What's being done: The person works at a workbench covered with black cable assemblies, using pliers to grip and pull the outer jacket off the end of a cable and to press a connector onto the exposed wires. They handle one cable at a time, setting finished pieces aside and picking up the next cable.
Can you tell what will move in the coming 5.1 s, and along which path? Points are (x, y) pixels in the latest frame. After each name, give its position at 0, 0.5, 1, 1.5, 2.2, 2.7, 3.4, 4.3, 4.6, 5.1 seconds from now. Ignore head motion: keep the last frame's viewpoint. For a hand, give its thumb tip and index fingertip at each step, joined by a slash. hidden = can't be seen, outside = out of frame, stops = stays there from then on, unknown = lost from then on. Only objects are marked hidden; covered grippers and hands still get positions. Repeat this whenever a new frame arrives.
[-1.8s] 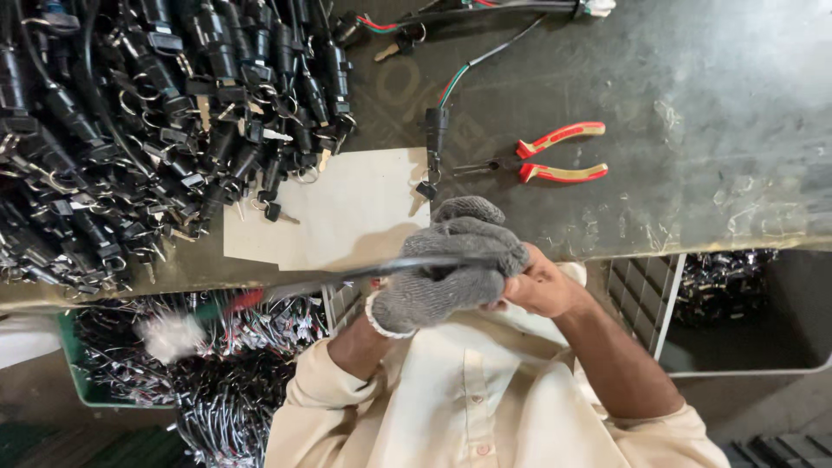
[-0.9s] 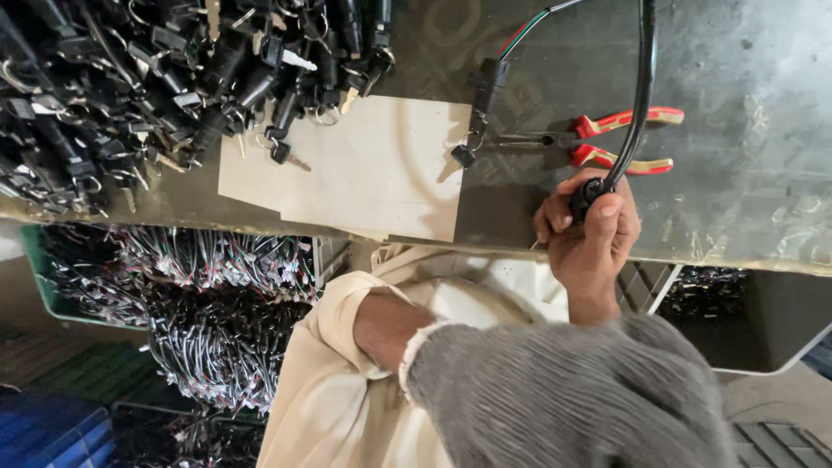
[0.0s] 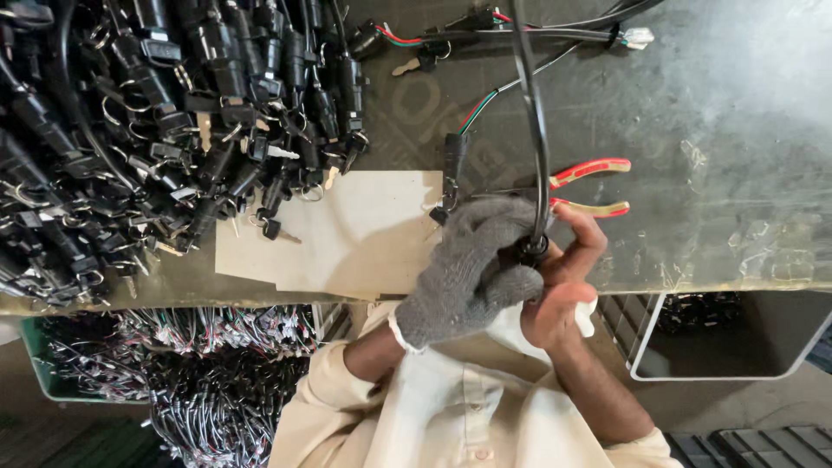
red and yellow pliers: (562, 190) (560, 194) (547, 229) (544, 233) (536, 243) (542, 243) (566, 175) stops
black key switch cable assembly: (539, 162) (498, 128) (583, 192) (557, 191) (551, 173) (565, 207) hidden hidden hidden hidden
black key switch cable assembly: (501, 88) (501, 88) (501, 88) (501, 88) (501, 88) (501, 88) (501, 88) (538, 216) (652, 203) (421, 234)
left hand: (542, 291)/(536, 218) (476, 222)/(486, 195) (494, 253)/(515, 220) (494, 291)/(495, 203) (474, 248)/(482, 199) (505, 282)/(518, 197) (256, 159)/(169, 97) (497, 201)/(513, 191) (511, 226)/(535, 215) (433, 252)/(470, 238)
right hand: (583, 296)/(574, 213) (534, 223)/(578, 156) (525, 235)/(539, 201) (514, 228)/(539, 203) (514, 247)/(542, 229) (490, 221)/(529, 213) (515, 119)/(516, 71) (586, 170)/(536, 201) (608, 260)/(568, 254) (489, 273)/(489, 258)

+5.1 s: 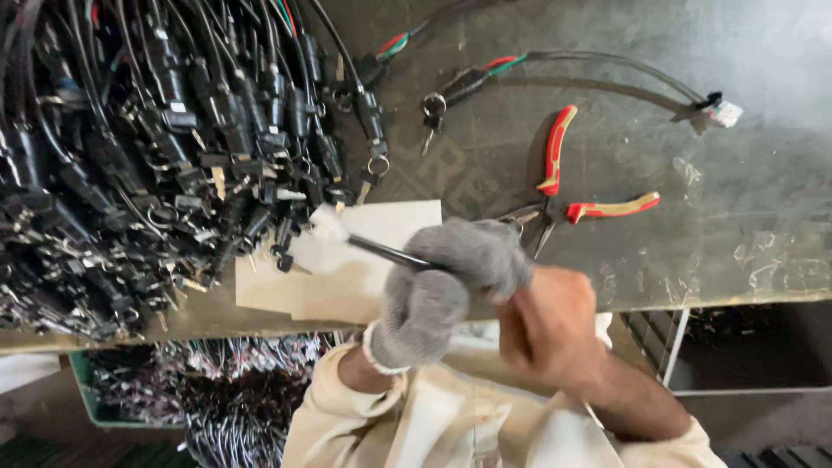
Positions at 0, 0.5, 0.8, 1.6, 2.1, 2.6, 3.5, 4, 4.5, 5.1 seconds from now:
red and yellow pliers: (559, 198) (559, 198) (559, 198) (559, 198) (559, 198) (559, 198) (559, 198) (584, 180) (535, 253) (522, 258)
black key switch cable assembly: (422, 264) (642, 364) (604, 295) (395, 268) (408, 249) (412, 229) (471, 155) (508, 162) (575, 192) (494, 174)
left hand: (428, 284)/(465, 268) (603, 397)/(609, 362) (551, 311)/(544, 283) (488, 281)/(469, 251) (504, 267)/(481, 228) (510, 277)/(505, 242) (497, 253)/(505, 210) (479, 254)/(494, 228) (485, 294)/(495, 237) (495, 282)/(462, 217)
right hand: (491, 297)/(489, 283) (763, 400)/(761, 419) (813, 344)/(791, 327) (515, 259)/(512, 221) (509, 264)/(504, 227) (511, 264)/(496, 265) (515, 265)/(528, 214) (563, 221)/(592, 167) (511, 257)/(529, 236) (511, 271)/(518, 233)

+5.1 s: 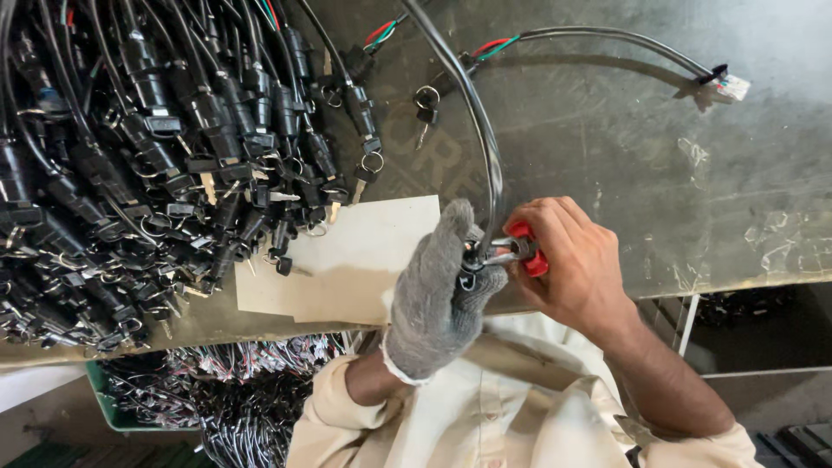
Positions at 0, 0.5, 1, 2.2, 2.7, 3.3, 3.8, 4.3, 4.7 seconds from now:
red and yellow pliers: (524, 248) (538, 268) (521, 269) (534, 251) (556, 184) stops
black key switch cable assembly: (491, 162) (566, 174) (559, 144) (584, 211) hidden hidden hidden hidden hidden
black key switch cable assembly: (566, 30) (566, 30) (566, 30) (566, 30) (566, 30) (583, 200) (473, 306) (596, 342) (618, 321)
left hand: (497, 274)/(459, 209) (480, 274)/(481, 232) (476, 259)/(481, 218) (500, 303)/(496, 226) (256, 195)/(97, 164) (543, 298)/(546, 261) (437, 254)/(452, 222) (585, 376)/(578, 324) (599, 350)/(588, 303)
right hand: (514, 262)/(519, 223) (528, 275)/(544, 253) (499, 273)/(522, 249) (508, 247)/(532, 229) (546, 71)/(556, 29) (623, 194)/(576, 181) (479, 329)/(485, 297) (634, 372)/(568, 269) outside/(758, 371)

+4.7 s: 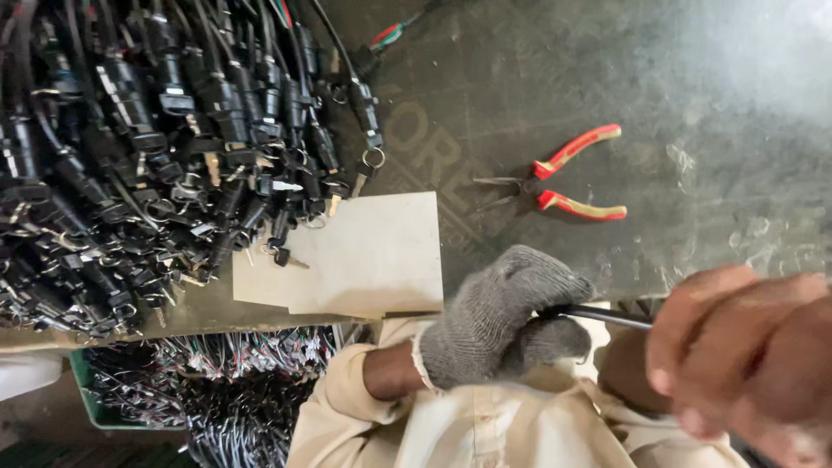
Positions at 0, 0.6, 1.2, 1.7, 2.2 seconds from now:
black key switch cable assembly: (605, 316) (396, 198) (387, 249) (422, 177) (429, 185)
left hand: (586, 342)/(577, 298) (484, 239)/(482, 214) (505, 267)/(484, 235) (490, 247)/(465, 185) (506, 279)/(518, 232)
right hand: outside/(731, 356) (501, 249)/(492, 240) (507, 254)/(507, 216) (516, 246)/(503, 224) (510, 266)/(482, 250)

